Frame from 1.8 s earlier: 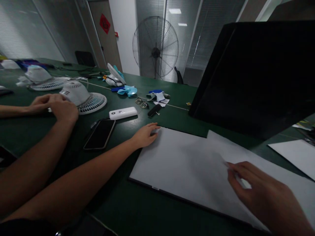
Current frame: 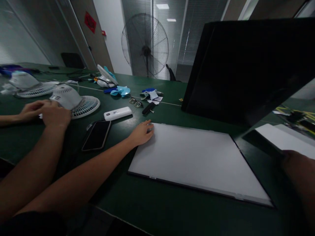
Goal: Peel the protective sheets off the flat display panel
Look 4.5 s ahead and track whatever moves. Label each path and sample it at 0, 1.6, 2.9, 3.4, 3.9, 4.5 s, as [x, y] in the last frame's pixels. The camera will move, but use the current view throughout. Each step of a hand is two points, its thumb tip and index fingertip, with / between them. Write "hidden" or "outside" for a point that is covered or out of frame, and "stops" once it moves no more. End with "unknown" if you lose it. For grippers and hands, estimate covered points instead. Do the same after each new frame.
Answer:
opaque white sheet: [290, 141] [232, 162] [190, 157] stops
translucent film sheet: hidden [284, 142] [284, 142] [283, 153] [308, 176] [215, 157]
left hand: [152, 132]/[155, 129] [154, 129]/[156, 132] [157, 132]/[154, 126] [156, 133]/[154, 126] [156, 132]/[154, 125] [158, 128]/[155, 126]
right hand: [282, 155]/[279, 155] [210, 178]/[193, 167] unknown

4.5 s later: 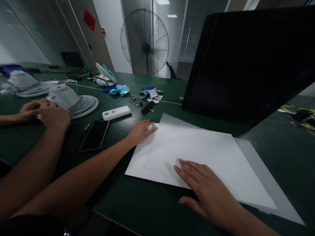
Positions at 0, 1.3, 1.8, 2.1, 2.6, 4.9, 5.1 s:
flat black display panel: [190, 161] [190, 161] [190, 161] [193, 157] [205, 150] outside outside
opaque white sheet: [190, 157] [190, 157] [190, 157] [194, 154] [204, 148] hidden hidden
translucent film sheet: [217, 161] [192, 159] [193, 160] [194, 155] [202, 147] hidden hidden
left hand: [157, 127]/[155, 125] [151, 128]/[154, 125] [154, 132]/[156, 125] [154, 130]/[156, 124] [148, 131]/[159, 126] [158, 132]/[160, 127] [159, 132]/[160, 127]
right hand: [181, 196]/[175, 168] [186, 191]/[175, 169] [187, 190]/[180, 171] [201, 201]/[186, 191] [247, 190]/[225, 170] outside outside

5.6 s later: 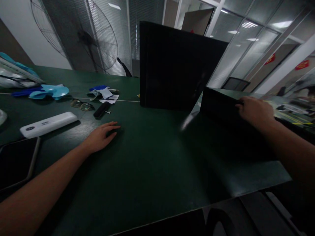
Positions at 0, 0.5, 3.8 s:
flat black display panel: [234, 125] [186, 157] [158, 155]
right hand: [237, 104]/[240, 103] [218, 162]/[203, 149] unknown

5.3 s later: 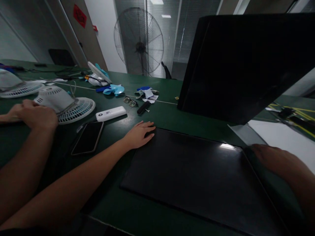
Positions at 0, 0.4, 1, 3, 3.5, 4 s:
glossy gray film sheet: [251, 138] [255, 140] [235, 159] [190, 161] stops
left hand: [154, 135]/[156, 129] [164, 152]/[165, 133] [159, 136]/[157, 125] [150, 133]/[152, 127] stops
right hand: [253, 149]/[251, 151] [252, 149]/[252, 149] [218, 165]/[208, 162] unknown

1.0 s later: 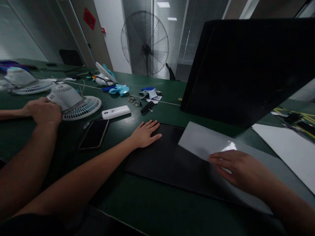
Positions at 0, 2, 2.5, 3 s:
glossy gray film sheet: [236, 161] [191, 161] stops
left hand: [161, 135]/[160, 125] [153, 132]/[155, 127] stops

